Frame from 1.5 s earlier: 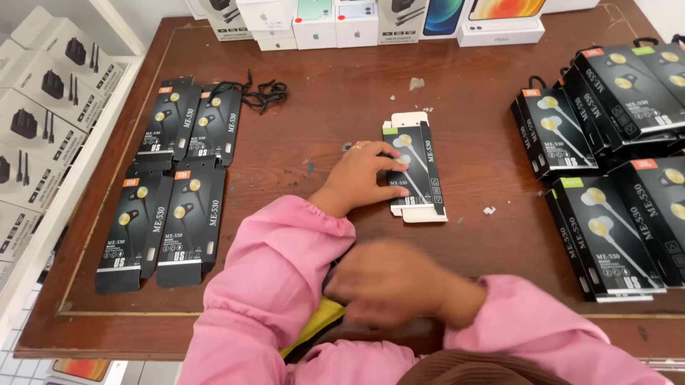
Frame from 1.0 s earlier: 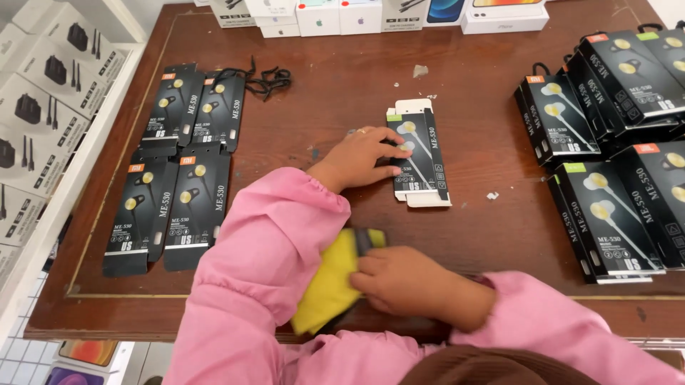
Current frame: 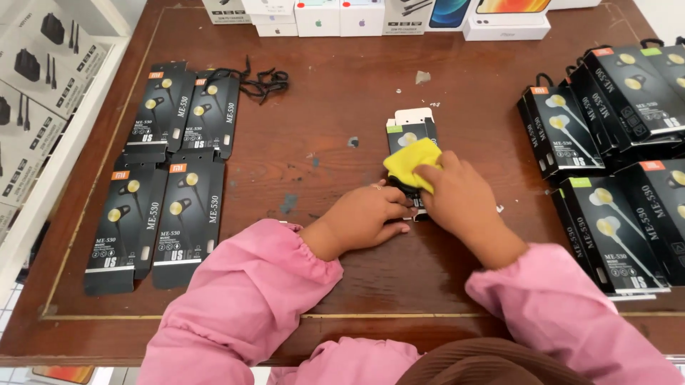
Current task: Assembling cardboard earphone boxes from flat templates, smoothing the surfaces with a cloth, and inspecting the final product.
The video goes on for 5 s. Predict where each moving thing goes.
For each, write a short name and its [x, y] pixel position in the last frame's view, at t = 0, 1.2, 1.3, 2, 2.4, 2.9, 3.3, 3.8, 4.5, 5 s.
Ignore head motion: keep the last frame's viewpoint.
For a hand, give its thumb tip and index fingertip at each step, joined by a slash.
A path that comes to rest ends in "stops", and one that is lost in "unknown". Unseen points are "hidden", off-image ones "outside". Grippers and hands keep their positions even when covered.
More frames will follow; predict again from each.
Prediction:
flat black earphone box template with green label: [414, 160] [399, 171] [396, 170] [398, 141] [424, 164] [430, 167] [414, 174] [414, 175] [416, 174] [431, 150]
yellow and grey cloth: [413, 166] [408, 290] [409, 289] [408, 288] [407, 286] [396, 192] [410, 126] [407, 149] [416, 286] [416, 286]
left hand: [410, 231]/[408, 217] [411, 210]/[384, 198] [409, 208]/[373, 187] [376, 167]/[378, 158] [430, 232]/[427, 207] [397, 231]/[394, 222] [395, 229]/[397, 218] [395, 231]/[396, 219] [390, 200]/[373, 174] [402, 183]/[397, 160]
right hand: [427, 193]/[419, 176] [437, 331]/[414, 307] [436, 330]/[416, 306] [450, 328]/[423, 301] [447, 328]/[422, 300] [411, 222]/[407, 199] [421, 148]/[418, 132] [415, 179]/[413, 160] [436, 268]/[417, 244] [429, 196]/[443, 155]

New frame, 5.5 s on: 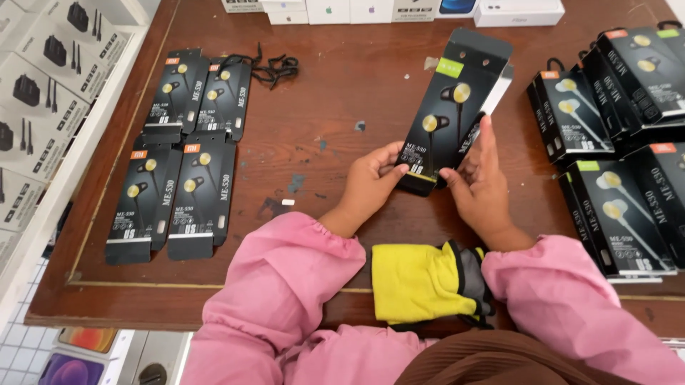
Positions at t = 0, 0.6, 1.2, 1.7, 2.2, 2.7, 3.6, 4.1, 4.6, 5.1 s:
flat black earphone box template with green label: [449, 112] [419, 94] [276, 83] [257, 80] [251, 84] [253, 90] [260, 98] stops
left hand: [406, 166]/[407, 140] [379, 150]/[378, 120] [247, 121]/[235, 97] [245, 122]/[233, 106] [244, 128]/[232, 110] [244, 129]/[237, 115] [297, 129]/[301, 104] [494, 276]/[500, 269] [576, 194]/[578, 129] [628, 201]/[603, 147]
right hand: [446, 168]/[492, 120] [424, 148]/[458, 89] [289, 112]/[295, 61] [266, 112]/[272, 73] [257, 120]/[265, 83] [248, 122]/[239, 105] [318, 129]/[315, 113] [373, 192]/[372, 183] [511, 6]/outside [645, 198]/[648, 180]

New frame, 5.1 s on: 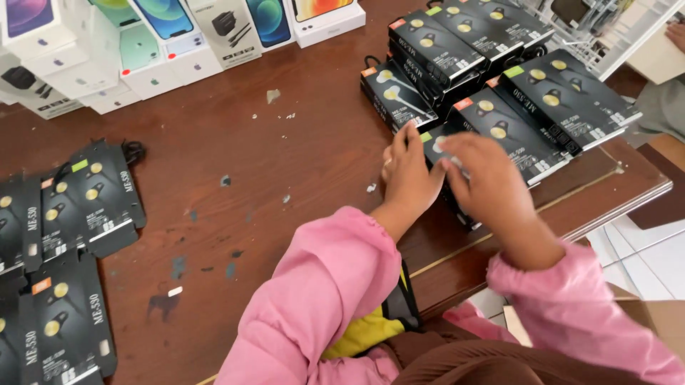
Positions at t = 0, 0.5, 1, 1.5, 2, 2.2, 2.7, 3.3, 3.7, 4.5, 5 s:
assembled black earphone box with green label: [444, 158] [460, 150] [465, 148] [453, 144] [442, 134] [444, 129] [425, 118] [336, 130] [273, 123] [247, 116] [245, 116]
left hand: [445, 163]/[411, 125] [444, 161]/[426, 133] [435, 157]/[423, 120] [426, 149]/[382, 119] [409, 130]/[367, 102] [411, 125]/[369, 99] [397, 171]/[386, 138] [328, 177]/[309, 144] [273, 167]/[253, 136] [255, 163]/[228, 129] [251, 163]/[227, 128]
right hand: [443, 162]/[438, 147] [440, 180]/[444, 158] [443, 180]/[439, 158] [446, 178]/[447, 154] [452, 175]/[482, 134] [475, 168]/[486, 137] [446, 170]/[473, 132] [361, 172]/[375, 132] [307, 161]/[303, 120] [291, 154]/[281, 112] [288, 156]/[279, 112]

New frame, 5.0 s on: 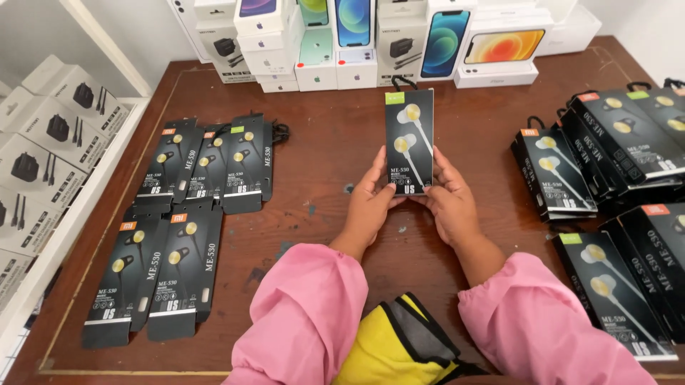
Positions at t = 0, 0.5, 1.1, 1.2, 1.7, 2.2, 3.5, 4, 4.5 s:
assembled black earphone box with green label: [410, 142] [411, 140] [412, 139] [409, 138] [405, 140] [407, 135] [406, 127] [423, 122] [416, 127]
left hand: [392, 186]/[383, 146] [392, 183]/[384, 144] [393, 181]/[384, 143] [390, 180]/[382, 143] [392, 174]/[381, 144] [390, 173]/[383, 152] [393, 168]/[386, 161] [403, 173]/[395, 161] [397, 168]/[392, 155]
right hand: [425, 191]/[433, 147] [426, 188]/[433, 145] [426, 185]/[436, 144] [425, 185]/[439, 144] [432, 173]/[432, 149] [427, 172]/[433, 145] [436, 165]/[435, 157] [443, 164]/[445, 158] [441, 162]/[439, 157]

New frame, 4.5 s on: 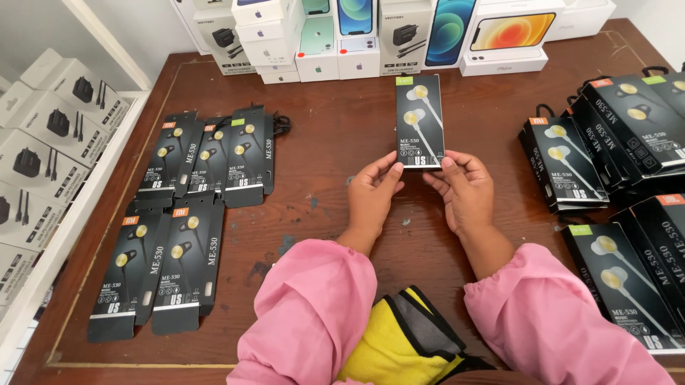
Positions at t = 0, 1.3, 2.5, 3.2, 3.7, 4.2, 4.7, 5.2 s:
assembled black earphone box with green label: [421, 122] [420, 127] [417, 146] [419, 148] [419, 134] [422, 116] [418, 123] [421, 145]
left hand: [402, 165]/[396, 151] [393, 161]/[395, 150] [392, 159]/[392, 149] [390, 158]/[395, 152] [391, 159]/[394, 153] [396, 164]/[389, 148] [393, 170]/[387, 148] [390, 178]/[391, 150]
right hand: [447, 158]/[445, 152] [451, 155]/[447, 143] [450, 155]/[445, 155] [459, 154]/[450, 151] [451, 156]/[449, 145] [443, 163]/[448, 142] [435, 169]/[441, 142] [431, 185]/[434, 166]

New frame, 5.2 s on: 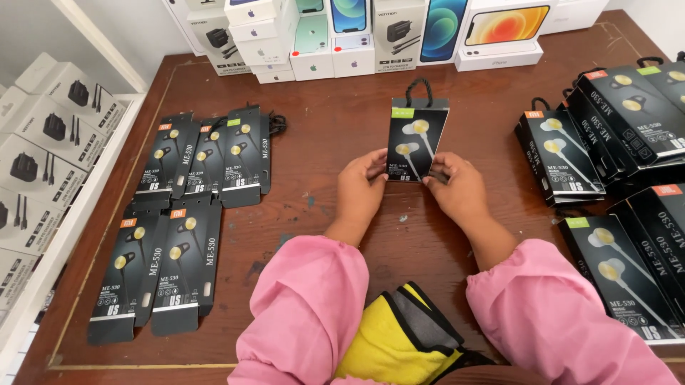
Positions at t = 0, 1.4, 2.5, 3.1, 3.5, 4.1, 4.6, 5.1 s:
left hand: [384, 176]/[385, 148] [360, 162]/[371, 131] [372, 149]/[385, 134] [371, 164]/[382, 152] [361, 159]/[384, 154] [356, 157]/[377, 150] [352, 155]/[379, 152] [372, 167]/[385, 154]
right hand: [425, 181]/[428, 163] [440, 157]/[472, 122] [476, 138]/[466, 152] [479, 143]/[464, 132] [483, 148]/[469, 126] [475, 143]/[451, 144] [474, 149]/[460, 129] [481, 150]/[468, 126]

